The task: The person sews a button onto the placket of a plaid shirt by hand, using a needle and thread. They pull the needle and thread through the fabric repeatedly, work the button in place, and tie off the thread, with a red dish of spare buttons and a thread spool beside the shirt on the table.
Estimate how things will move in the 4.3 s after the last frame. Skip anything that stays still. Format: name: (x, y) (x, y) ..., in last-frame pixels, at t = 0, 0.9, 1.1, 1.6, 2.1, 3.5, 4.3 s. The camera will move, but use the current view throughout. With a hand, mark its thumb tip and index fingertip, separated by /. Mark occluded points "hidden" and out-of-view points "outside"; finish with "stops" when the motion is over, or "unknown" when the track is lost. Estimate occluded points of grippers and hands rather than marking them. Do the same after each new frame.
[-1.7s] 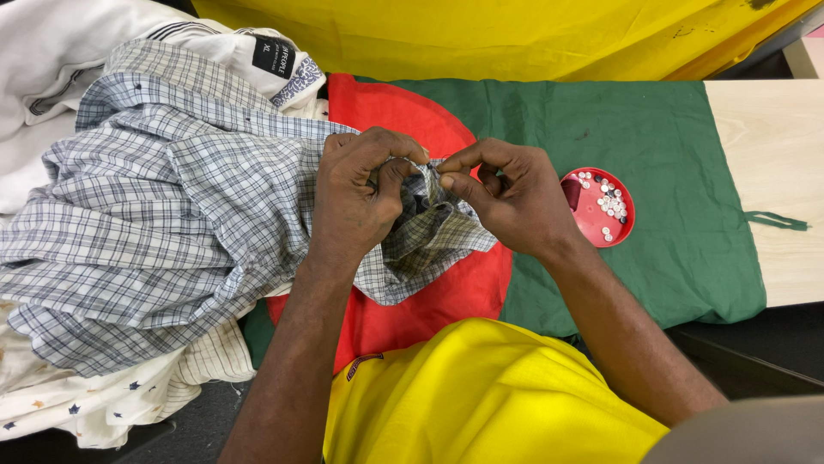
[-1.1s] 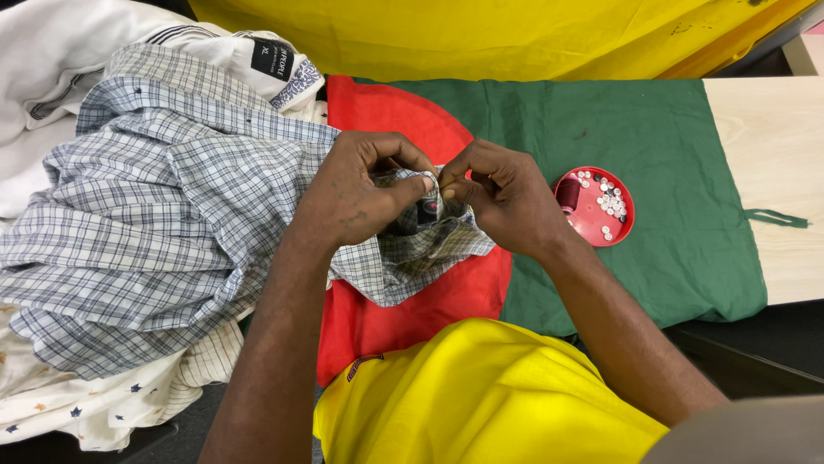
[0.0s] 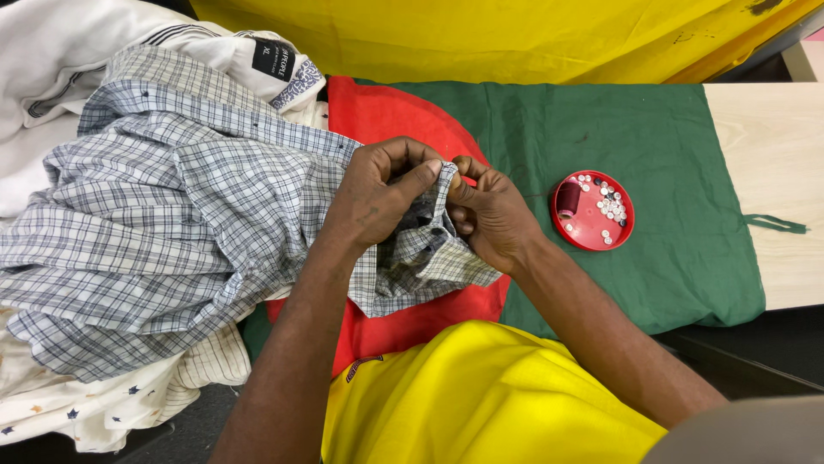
sewing needle: hidden (448, 169) (452, 168) (461, 166) (470, 164) (584, 133) hidden
strand of dark thread: hidden hidden (459, 161) (461, 163) (462, 166) (489, 195) (477, 173)
left hand: (436, 165)/(439, 168) (437, 177)/(433, 197) (427, 171)/(424, 190) (430, 160)/(419, 162) (436, 164)/(428, 151) (407, 164)/(401, 132) (409, 157)/(403, 129)
right hand: (449, 176)/(455, 174) (457, 162)/(457, 162) (536, 123)/(529, 132) (477, 175)/(479, 150) (482, 164)/(479, 162) (557, 122)/(557, 129) (512, 142)/(511, 138)

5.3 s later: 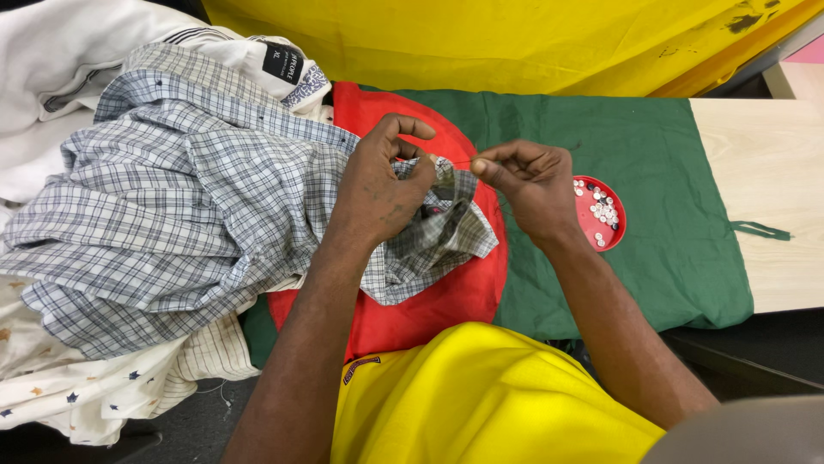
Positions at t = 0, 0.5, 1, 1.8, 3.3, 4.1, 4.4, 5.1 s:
sewing needle: (465, 162) (619, 142) (618, 142) hidden (451, 175) (451, 180) (455, 181) hidden
strand of dark thread: (456, 162) (534, 190) (531, 189) (489, 196) hidden hidden hidden hidden
left hand: (431, 163)/(425, 135) (428, 161)/(426, 138) (443, 172)/(432, 176) (436, 161)/(420, 138) (434, 162)/(415, 137) (442, 170)/(424, 146) (445, 171)/(428, 151) (445, 170)/(421, 166)
right hand: (477, 162)/(479, 160) (595, 135)/(596, 143) (593, 132)/(594, 140) (520, 161)/(504, 158) (460, 184)/(464, 181) (460, 186)/(463, 186) stops

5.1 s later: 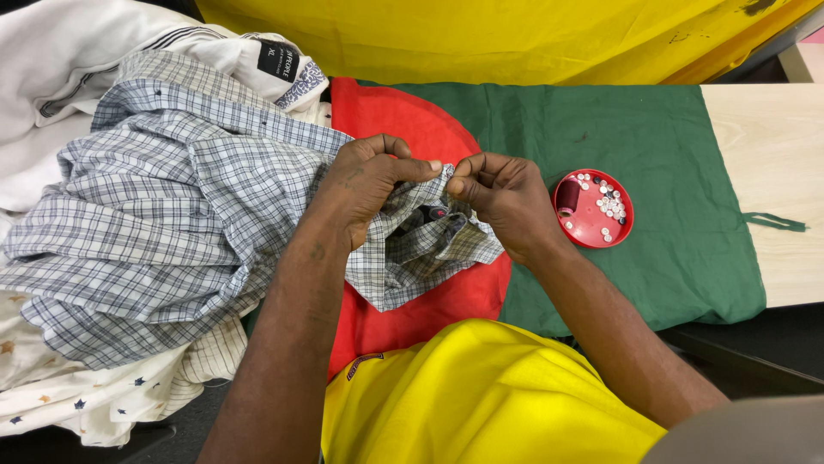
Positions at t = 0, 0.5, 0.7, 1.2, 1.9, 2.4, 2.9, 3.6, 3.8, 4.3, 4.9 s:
sewing needle: hidden hidden hidden (420, 148) (462, 180) (459, 134) (470, 142) (485, 152) (476, 178) (468, 139) (469, 171)
strand of dark thread: hidden hidden hidden hidden hidden (460, 154) (489, 170) (471, 164) (470, 162) (467, 156) (467, 175)
left hand: (435, 167)/(411, 163) (423, 167)/(395, 160) (422, 164)/(391, 156) (418, 154)/(387, 146) (443, 164)/(405, 138) (446, 168)/(403, 138) (434, 154)/(392, 126) (437, 157)/(393, 129) (443, 157)/(395, 128) (456, 165)/(408, 138) (459, 174)/(420, 132)
right hand: (450, 184)/(452, 185) (454, 182)/(451, 168) (456, 187)/(458, 168) (456, 179)/(458, 157) (491, 175)/(474, 175) (470, 137)/(469, 139) (535, 172)/(534, 160) (489, 154)/(490, 160) (492, 184)/(489, 182) (480, 153)/(481, 153) (485, 175)/(486, 167)

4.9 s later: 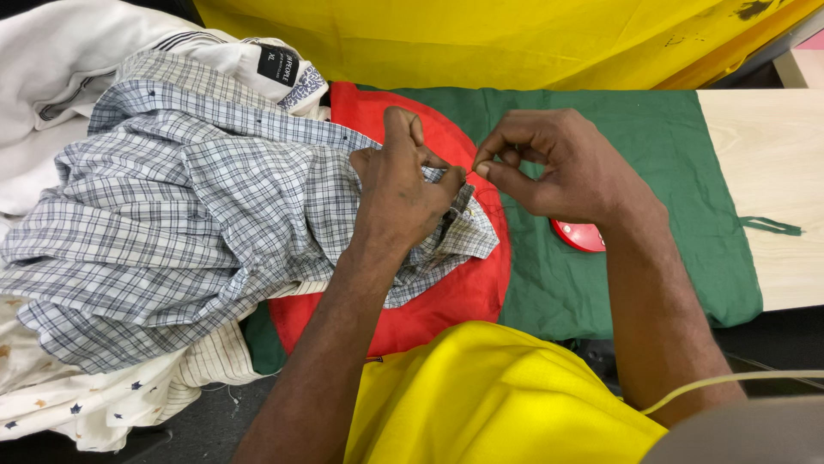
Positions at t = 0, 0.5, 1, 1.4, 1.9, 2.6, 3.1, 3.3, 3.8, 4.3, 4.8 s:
sewing needle: (471, 171) (473, 165) (466, 163) (460, 161) (461, 161) hidden hidden hidden (454, 145) (462, 140) (467, 146)
left hand: (461, 174)/(422, 133) (450, 156)/(402, 127) (456, 153)/(411, 123) (455, 159)/(418, 126) (456, 163)/(418, 130) (452, 158)/(414, 121) (456, 156)/(429, 120) (455, 156)/(436, 125) (463, 158)/(455, 153) (465, 153)/(459, 148) (469, 161)/(464, 157)
right hand: (487, 175)/(488, 167) (483, 168)/(485, 172) (487, 157)/(486, 124) (469, 161)/(464, 163) (469, 168)/(467, 166) (468, 130)/(455, 142) (472, 131)/(467, 136) (473, 138)/(469, 140) (463, 145)/(459, 140) (469, 144)/(474, 141) (475, 143)/(481, 141)

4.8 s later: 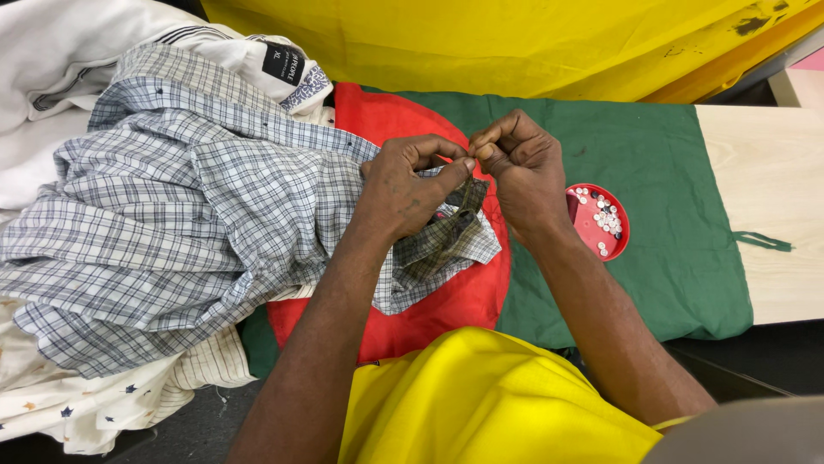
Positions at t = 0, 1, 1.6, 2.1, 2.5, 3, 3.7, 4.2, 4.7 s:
sewing needle: (470, 151) (470, 151) (475, 142) (463, 126) (457, 128) (456, 136) (474, 146) (452, 132) (464, 138)
strand of dark thread: hidden (473, 170) (476, 168) (464, 155) (460, 148) (463, 155) (480, 160) (477, 184) (459, 165)
left hand: (473, 165)/(467, 162) (469, 165)/(468, 167) (471, 159)/(467, 157) (458, 148)/(457, 150) (454, 148)/(453, 149) (451, 154)/(451, 156) (464, 166)/(467, 165) (443, 158)/(444, 162) (447, 167)/(448, 164)
right hand: (478, 147)/(484, 146) (477, 143)/(490, 144) (493, 134)/(481, 130) (472, 174)/(477, 172) (467, 158)/(467, 161) (477, 170)/(477, 143) (476, 131)/(476, 143) (499, 214)/(505, 183) (459, 142)/(455, 151)

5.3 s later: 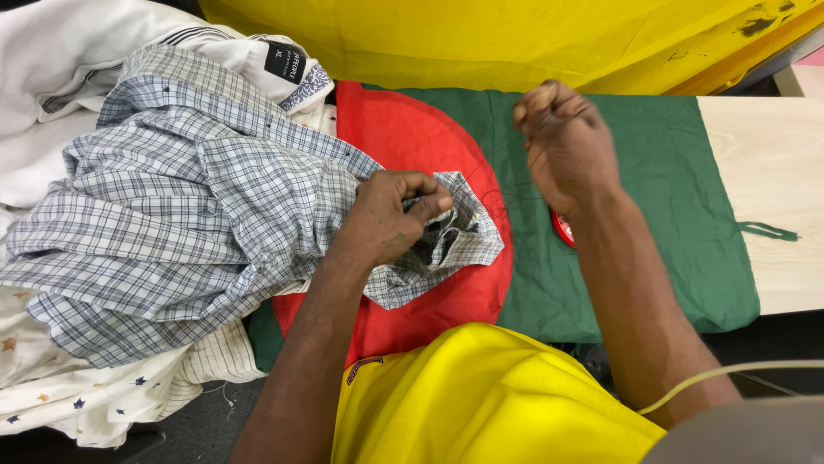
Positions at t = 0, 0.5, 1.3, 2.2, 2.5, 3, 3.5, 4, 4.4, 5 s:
strand of dark thread: (489, 165) (518, 195) (540, 147) (499, 156) (526, 143) (529, 159) (531, 159) (481, 179) (470, 167) (517, 153)
left hand: (450, 201)/(448, 200) (439, 198)/(435, 195) (512, 144)/(506, 153) (502, 150)/(498, 161) (485, 176)/(471, 145) (449, 182)/(428, 175) (442, 163)/(436, 162) (439, 162)/(435, 167) (428, 163)/(425, 149) (417, 168)/(421, 168)
right hand: (522, 99)/(535, 108) (705, 58)/(690, 68) (598, 108)/(589, 111) (507, 145)/(496, 149) (567, 115)/(562, 134) (631, 105)/(612, 128) (667, 119)/(645, 142) (515, 157)/(526, 99) (510, 176)/(505, 181) (620, 121)/(608, 140)

